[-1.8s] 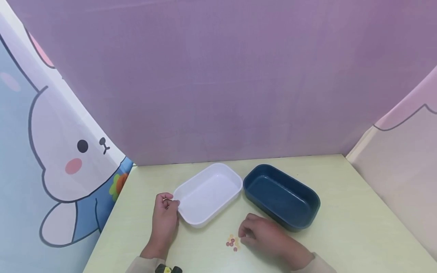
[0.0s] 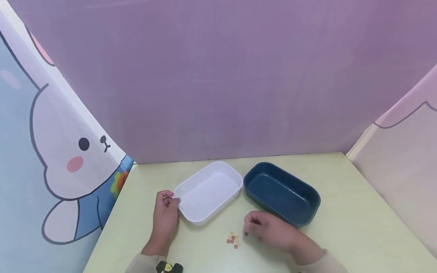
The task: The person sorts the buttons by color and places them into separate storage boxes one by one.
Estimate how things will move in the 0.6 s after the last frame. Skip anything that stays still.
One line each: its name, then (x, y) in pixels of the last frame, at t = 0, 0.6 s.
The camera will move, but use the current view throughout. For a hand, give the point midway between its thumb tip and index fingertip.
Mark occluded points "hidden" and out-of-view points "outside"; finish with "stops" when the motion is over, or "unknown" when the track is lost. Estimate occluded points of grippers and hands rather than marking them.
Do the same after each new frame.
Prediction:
small yellow button: (243, 232) (243, 193)
right hand: (245, 229) (243, 195)

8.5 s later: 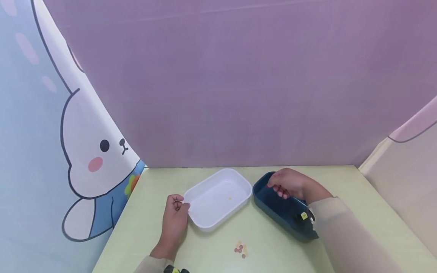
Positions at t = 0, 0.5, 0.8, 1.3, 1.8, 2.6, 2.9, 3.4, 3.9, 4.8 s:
right hand: (269, 187) (267, 191) (257, 201) (245, 228) (241, 245) (240, 246) (241, 246) (240, 241) (240, 245) (238, 247)

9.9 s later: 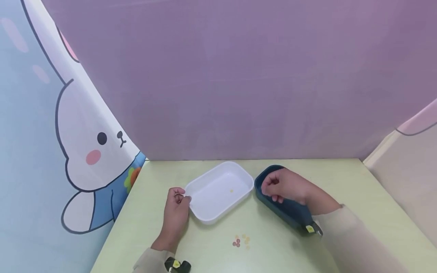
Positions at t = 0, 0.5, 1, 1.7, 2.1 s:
right hand: (262, 193) (255, 224) (254, 238) stops

